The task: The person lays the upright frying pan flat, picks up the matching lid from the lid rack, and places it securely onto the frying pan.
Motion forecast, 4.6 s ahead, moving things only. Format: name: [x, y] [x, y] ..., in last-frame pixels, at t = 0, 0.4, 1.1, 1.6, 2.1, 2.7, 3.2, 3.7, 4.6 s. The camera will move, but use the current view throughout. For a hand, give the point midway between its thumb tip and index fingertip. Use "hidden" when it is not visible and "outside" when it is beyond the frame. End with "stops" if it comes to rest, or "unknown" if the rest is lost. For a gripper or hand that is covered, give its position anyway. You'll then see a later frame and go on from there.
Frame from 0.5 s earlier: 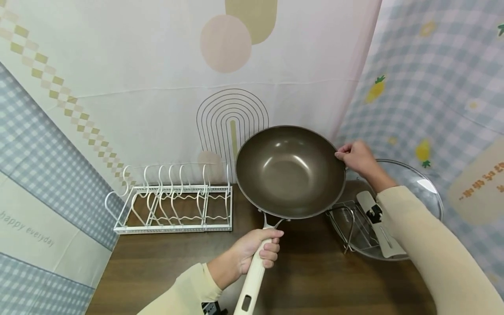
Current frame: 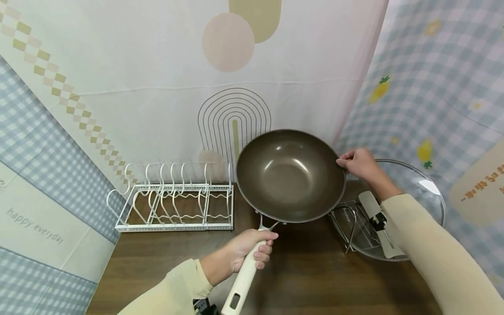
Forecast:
dark frying pan with cream handle: [291, 178] [290, 181] [290, 186] [290, 190] [287, 193] [285, 199] [284, 205] [283, 212] [283, 219]
left hand: [274, 240] [270, 245] [264, 248] [260, 252] [255, 255] [246, 254] [238, 254] [233, 251] [229, 242]
right hand: [339, 161] [339, 168] [342, 177] [342, 186] [337, 190] [334, 199] [334, 211] [330, 221] [326, 235]

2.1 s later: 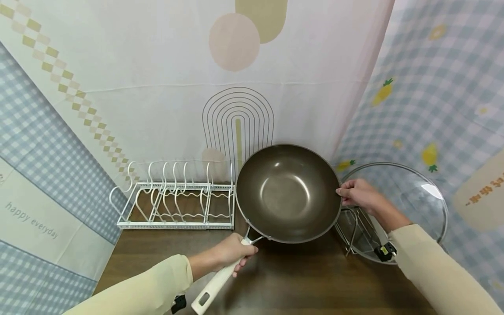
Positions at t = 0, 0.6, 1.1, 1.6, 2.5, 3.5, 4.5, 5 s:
dark frying pan with cream handle: [288, 194] [286, 200] [285, 207] [284, 213] [283, 220] [283, 224] stops
left hand: [254, 256] [246, 254] [238, 254] [233, 251] [229, 242] [230, 241] [230, 243] [235, 234]
right hand: [338, 192] [335, 202] [335, 213] [330, 224] [327, 238] [326, 243] [326, 245] [333, 235]

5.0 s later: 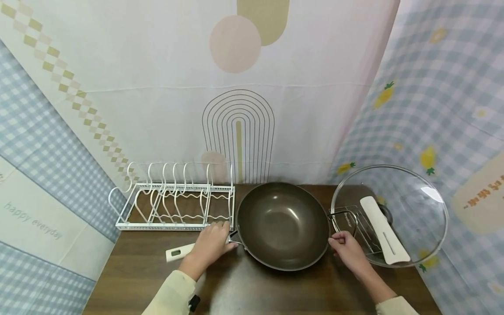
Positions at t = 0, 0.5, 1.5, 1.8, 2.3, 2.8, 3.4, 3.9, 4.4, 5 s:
left hand: [234, 236] [243, 228] [275, 220] [288, 218] [310, 221] [326, 222] [346, 226] [356, 228] [363, 232] [361, 235]
right hand: [333, 237] [335, 231] [344, 223] [349, 223] [357, 222] [371, 218] [382, 217] [387, 217] [393, 218] [398, 218]

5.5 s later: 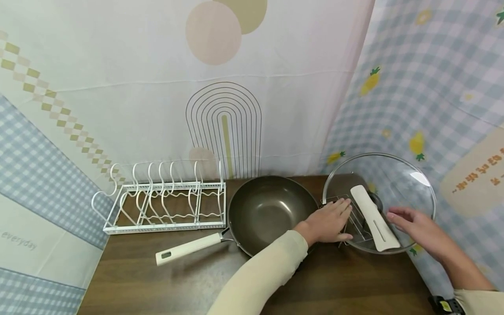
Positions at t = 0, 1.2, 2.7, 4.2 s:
right hand: [389, 211] [375, 215] [364, 220] [365, 220]

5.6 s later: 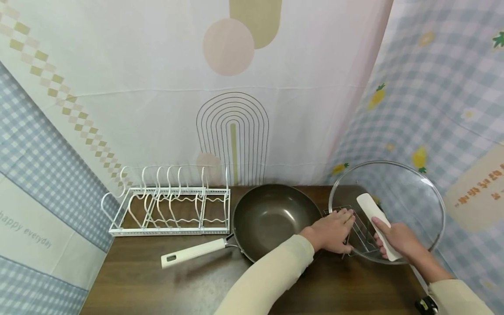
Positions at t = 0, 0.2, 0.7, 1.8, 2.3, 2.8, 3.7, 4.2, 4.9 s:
glass lid with cream handle: [387, 212] [386, 211] [389, 207] [402, 200] [407, 194] [413, 189] [405, 185] [398, 190] [382, 196]
left hand: [355, 233] [355, 233] [355, 233] [363, 225] [362, 225] [359, 225] [344, 222] [328, 220] [301, 222]
right hand: [374, 229] [374, 228] [378, 226] [391, 219] [396, 216] [401, 210] [399, 208] [393, 211] [381, 216]

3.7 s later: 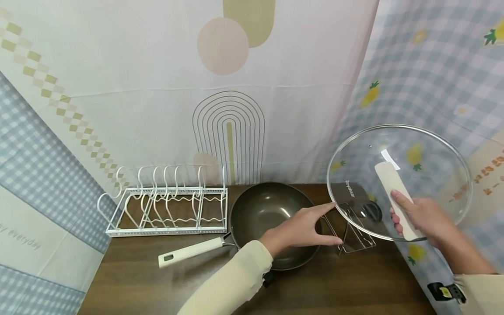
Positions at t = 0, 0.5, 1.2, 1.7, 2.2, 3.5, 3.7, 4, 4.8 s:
glass lid with cream handle: [399, 183] [393, 187] [376, 194] [366, 197] [354, 198] [326, 206] [322, 207] [315, 207] [301, 210]
left hand: [340, 220] [324, 218] [298, 220] [280, 222] [265, 223] [222, 235] [219, 237] [218, 239] [222, 242]
right hand: [393, 205] [388, 208] [376, 214] [366, 217] [356, 217] [333, 224] [329, 224] [324, 224] [310, 225]

